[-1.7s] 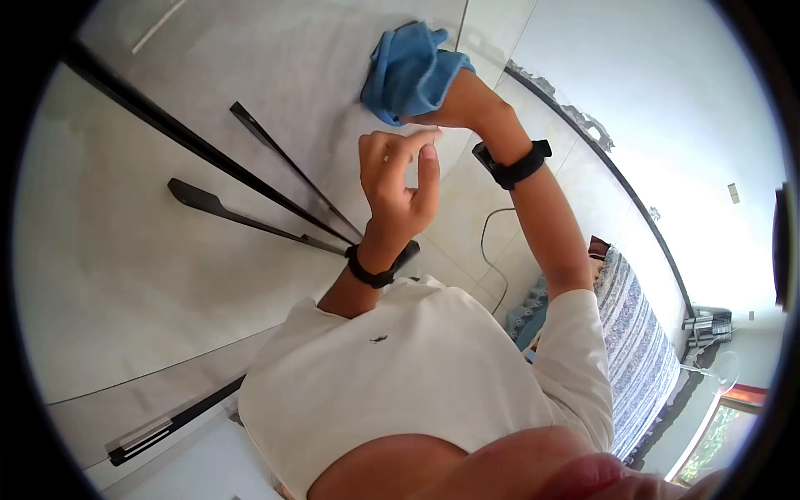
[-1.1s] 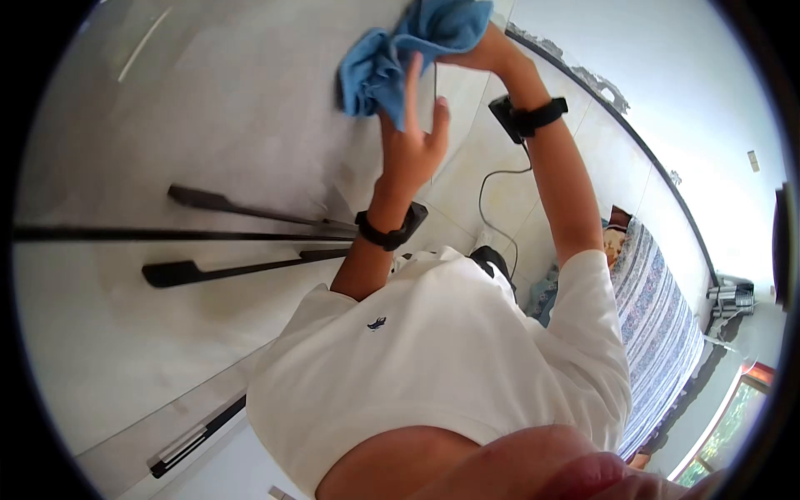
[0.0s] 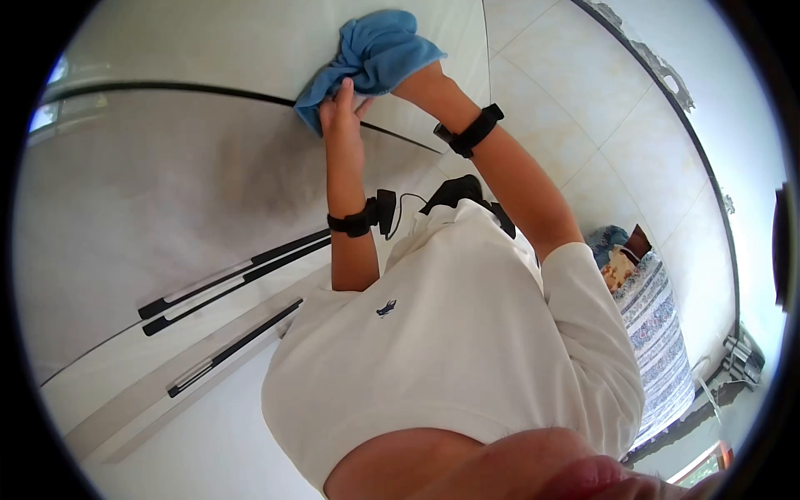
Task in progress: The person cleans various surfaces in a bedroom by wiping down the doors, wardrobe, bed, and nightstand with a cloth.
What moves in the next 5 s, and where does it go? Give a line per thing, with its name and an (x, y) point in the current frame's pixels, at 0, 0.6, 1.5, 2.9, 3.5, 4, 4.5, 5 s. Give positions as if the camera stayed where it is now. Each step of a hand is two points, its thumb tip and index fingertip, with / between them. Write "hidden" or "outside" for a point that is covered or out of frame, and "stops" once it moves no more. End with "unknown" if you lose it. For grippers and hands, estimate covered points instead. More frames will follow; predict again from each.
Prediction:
blue cleaning cloth: (372, 57) (384, 30) (295, 193) (452, 76) outside (444, 52) (389, 52) (301, 6)
left hand: (345, 78)/(354, 71) (381, 0)/outside outside outside unknown
right hand: (359, 61)/(365, 46) outside outside unknown

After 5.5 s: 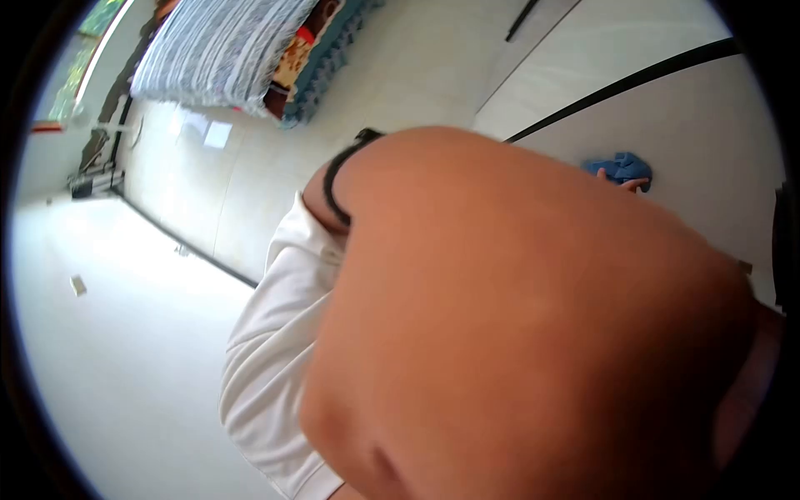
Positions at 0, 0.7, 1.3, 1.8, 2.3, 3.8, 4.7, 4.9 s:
blue cleaning cloth: (621, 169) (492, 215) (492, 215) (492, 215) (492, 215) (492, 215) (477, 215) (477, 231)
left hand: (571, 435)/(582, 447) (624, 356)/(621, 349) (522, 480)/(547, 457) (624, 452)/(640, 432) (674, 410)/(687, 399) (449, 246)/(449, 242) (470, 260)/(472, 260) (495, 269)/(478, 249)
right hand: (605, 168)/(649, 184) (601, 196)/(604, 188) (661, 448)/(664, 437) (695, 427)/(699, 421) (720, 392)/(724, 388) (497, 221)/(494, 219) (487, 226)/(488, 220) (502, 244)/(495, 237)

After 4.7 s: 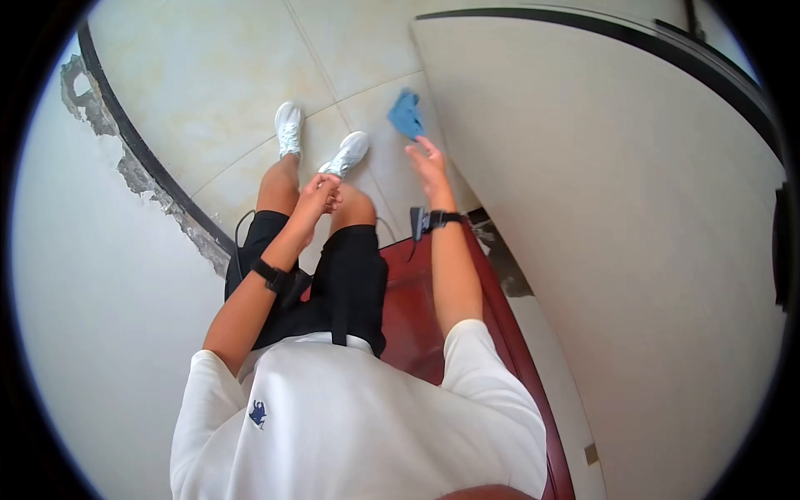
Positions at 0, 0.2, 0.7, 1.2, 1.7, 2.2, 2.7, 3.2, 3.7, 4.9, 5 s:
blue cleaning cloth: (406, 115) (404, 159) hidden hidden hidden hidden hidden outside (590, 437) hidden hidden
left hand: (337, 179)/(339, 180) (366, 241)/(368, 184) unknown
right hand: (407, 144)/(414, 135) (428, 234)/(426, 203) unknown

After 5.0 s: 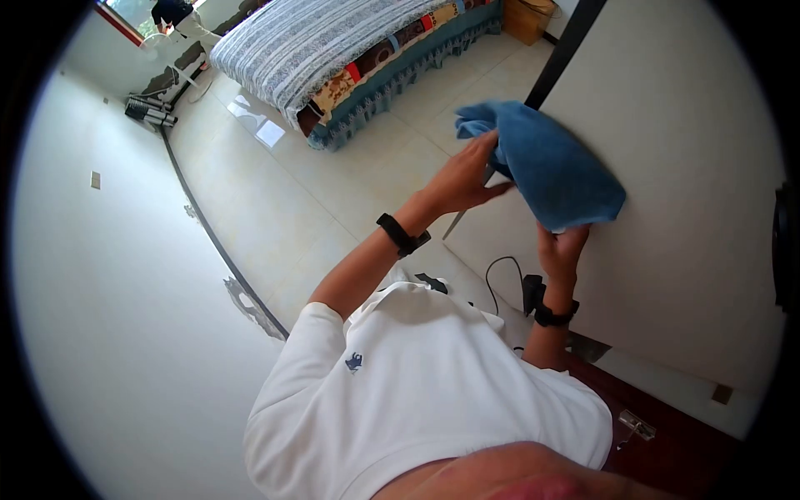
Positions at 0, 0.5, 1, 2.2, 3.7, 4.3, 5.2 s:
blue cleaning cloth: (548, 162) (495, 186) (482, 155) (340, 5) (369, 29) (421, 4) (399, 2)
left hand: (511, 189)/(507, 141) (477, 209)/(490, 195) (472, 180)/(482, 159) (345, 33)/(352, 31) (359, 34)/(359, 38) (419, 2)/(425, 9) (359, 47)/(350, 48)
right hand: (542, 219)/(570, 193) (488, 201)/(501, 191) (459, 166)/(475, 156) outside (387, 13)/(381, 14) (417, 4)/(417, 5) outside/(403, 4)

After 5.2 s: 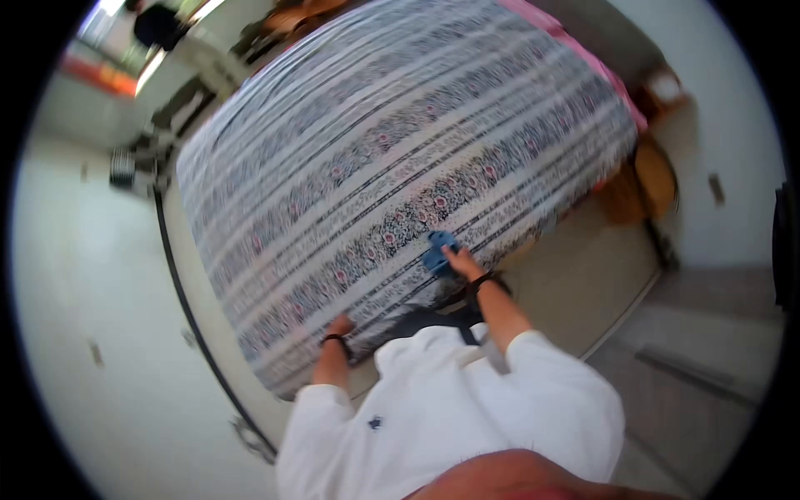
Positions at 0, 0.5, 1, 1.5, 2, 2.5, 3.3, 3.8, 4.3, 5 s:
blue cleaning cloth: (439, 251) (547, 225) (537, 202) (490, 215) (553, 161) (594, 114) (649, 155) (673, 143) (674, 113) (668, 137)
pink pillow with white hearts: (594, 65) (594, 65) (594, 65) (594, 65) (594, 65) (594, 65) (594, 65) (594, 65) (594, 65) (606, 96)
left hand: (356, 320)/(344, 303) (512, 211)/(504, 188) (524, 204)/(519, 200) (474, 213)/(462, 208) (546, 171)/(545, 157) (580, 111)/(580, 100) (648, 151)/(646, 148) (674, 134)/(672, 133) (679, 120)/(672, 119) (654, 120)/(649, 111)
right hand: (443, 244)/(448, 246) (552, 227)/(555, 223) (546, 211)/(539, 198) (517, 215)/(504, 201) (566, 168)/(560, 164) (606, 119)/(600, 114) (655, 172)/(654, 157) (670, 142)/(667, 138) (678, 110)/(674, 108) (671, 131)/(667, 129)

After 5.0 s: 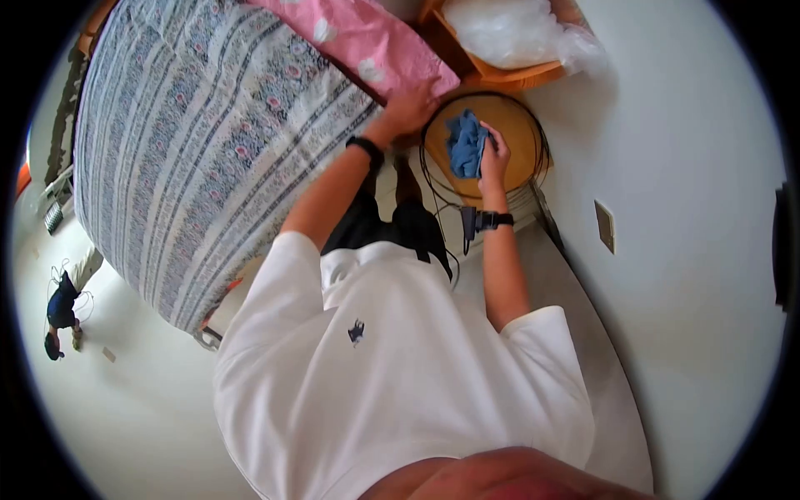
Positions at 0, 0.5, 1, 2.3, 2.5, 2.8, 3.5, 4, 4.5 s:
blue cleaning cloth: (466, 144) (441, 132) (429, 60) (458, 78) (462, 78) (463, 84) (422, 83) (425, 156) (441, 166)
pink pillow with white hearts: (358, 40) (336, 30) (356, 44) (374, 56) (368, 50) (368, 52) (361, 45) (342, 29) (342, 29)
left hand: (437, 104)/(440, 75) (390, 90)/(390, 77) (395, 79)/(397, 60) (395, 73)/(398, 55) (395, 71)/(397, 53) (396, 73)/(399, 54) (397, 73)/(400, 55) (400, 146)/(422, 129) (419, 198)/(431, 184)
right hand: (486, 130)/(479, 120) (452, 115)/(448, 103) (435, 37)/(446, 38) (454, 52)/(463, 46) (462, 53)/(468, 45) (460, 60)/(467, 56) (410, 97)/(421, 93) (430, 167)/(447, 151) (437, 173)/(454, 168)

